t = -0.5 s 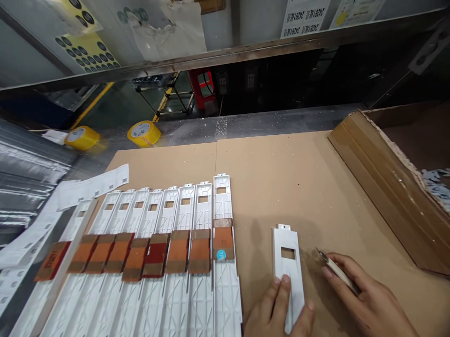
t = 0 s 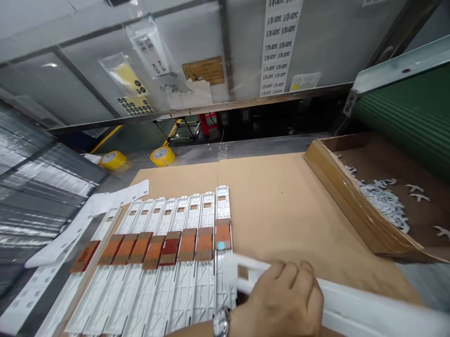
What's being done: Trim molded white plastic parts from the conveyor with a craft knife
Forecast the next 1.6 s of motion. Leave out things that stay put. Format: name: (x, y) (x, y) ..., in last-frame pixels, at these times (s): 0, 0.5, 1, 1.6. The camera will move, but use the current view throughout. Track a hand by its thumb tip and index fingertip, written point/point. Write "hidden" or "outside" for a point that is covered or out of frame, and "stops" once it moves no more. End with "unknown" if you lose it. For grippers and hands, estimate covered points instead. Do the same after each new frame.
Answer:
craft knife with cream handle: (308, 264) (307, 273) (286, 266) (284, 267)
long white plastic part with square window: (330, 304) (277, 276) stops
left hand: (311, 302)/(313, 279) (285, 315)/(274, 277) (295, 319)/(277, 281) (295, 313)/(276, 282)

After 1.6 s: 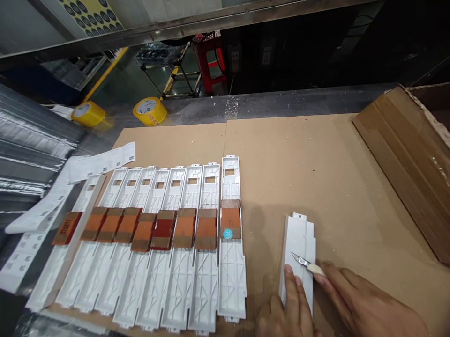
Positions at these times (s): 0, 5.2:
long white plastic part with square window: (298, 270) (58, 279)
orange taped weight block: (94, 224) (106, 218)
left hand: (316, 316)/(295, 279) (7, 269)/(77, 243)
right hand: (325, 287)/(323, 277) (97, 215)/(107, 205)

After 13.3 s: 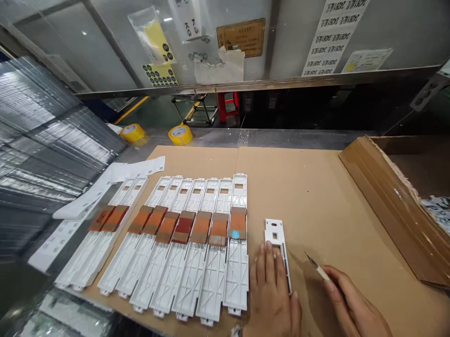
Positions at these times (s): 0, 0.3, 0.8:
craft knife with cream handle: (320, 271) (302, 257) (294, 259)
white slotted plastic frame: (278, 262) (281, 273) (281, 270)
left hand: (295, 291)/(281, 255) (303, 307)/(287, 270) (296, 302)/(287, 274)
right hand: (326, 285)/(319, 271) (310, 270)/(306, 261) (301, 274)/(298, 263)

